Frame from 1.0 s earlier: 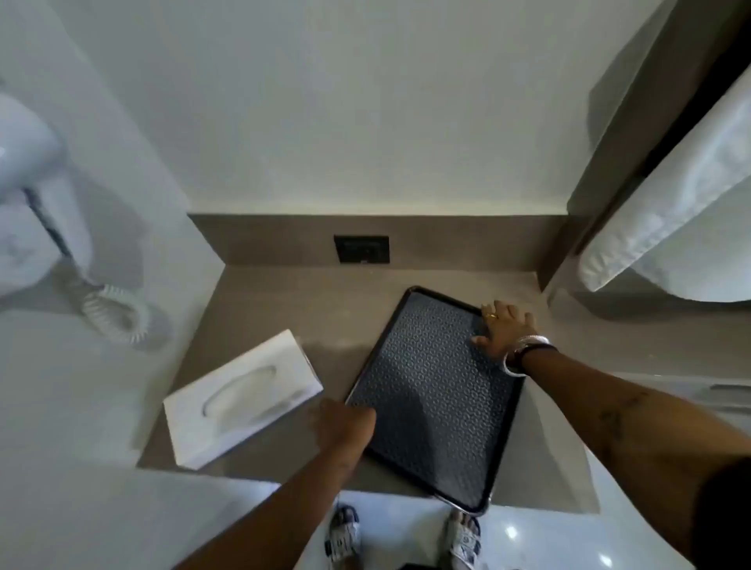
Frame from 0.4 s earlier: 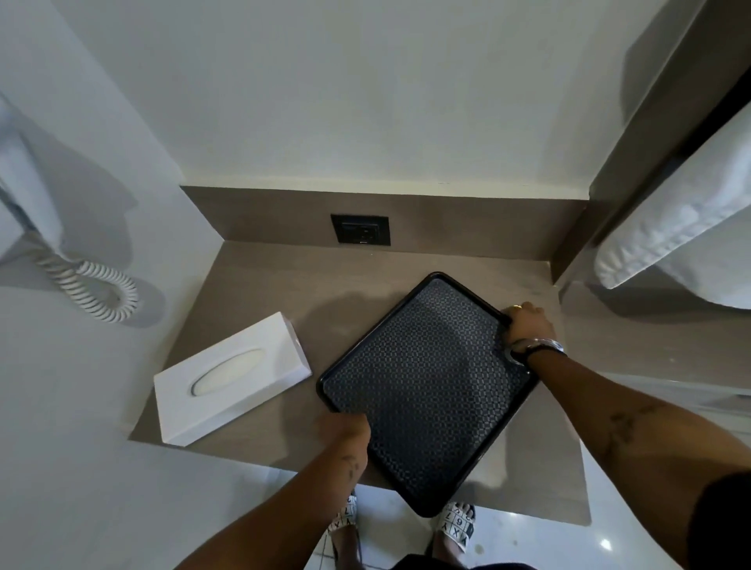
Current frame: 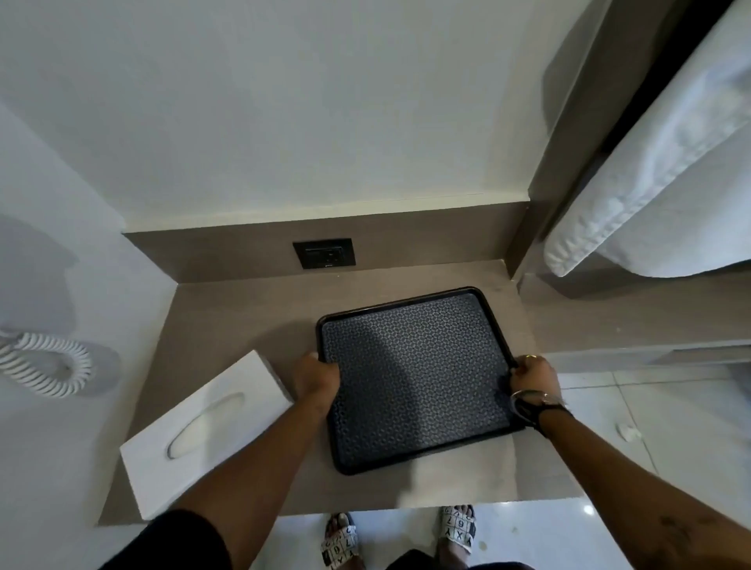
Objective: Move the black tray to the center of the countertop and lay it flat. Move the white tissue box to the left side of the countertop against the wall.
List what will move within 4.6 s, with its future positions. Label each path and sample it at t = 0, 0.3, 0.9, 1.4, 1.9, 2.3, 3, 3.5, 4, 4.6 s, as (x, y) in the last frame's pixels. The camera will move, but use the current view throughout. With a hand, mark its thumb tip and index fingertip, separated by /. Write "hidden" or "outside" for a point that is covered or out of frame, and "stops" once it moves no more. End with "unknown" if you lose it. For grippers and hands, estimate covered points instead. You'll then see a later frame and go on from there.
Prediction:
black textured tray: (418, 378) (405, 376) (406, 374) (402, 345) (397, 324) stops
white tissue box: (207, 430) (207, 430) (207, 430) (207, 430) (207, 430) (207, 430) (208, 426) (180, 354) (181, 335) (168, 323)
left hand: (333, 362)/(336, 368) (319, 356)/(324, 356) (401, 477)/(379, 424) (393, 438)/(370, 403) (387, 407)/(367, 373) (372, 393)/(358, 358) (229, 461)/(210, 377) (219, 360)/(162, 323) (224, 331)/(166, 312) (226, 352)/(181, 319)
right hand: (518, 378)/(513, 378) (498, 388)/(497, 382) (427, 458)/(450, 415) (413, 435)/(436, 395) (410, 399)/(429, 366) (395, 412)/(412, 370) (286, 479)/(304, 422) (291, 475)/(304, 421) stops

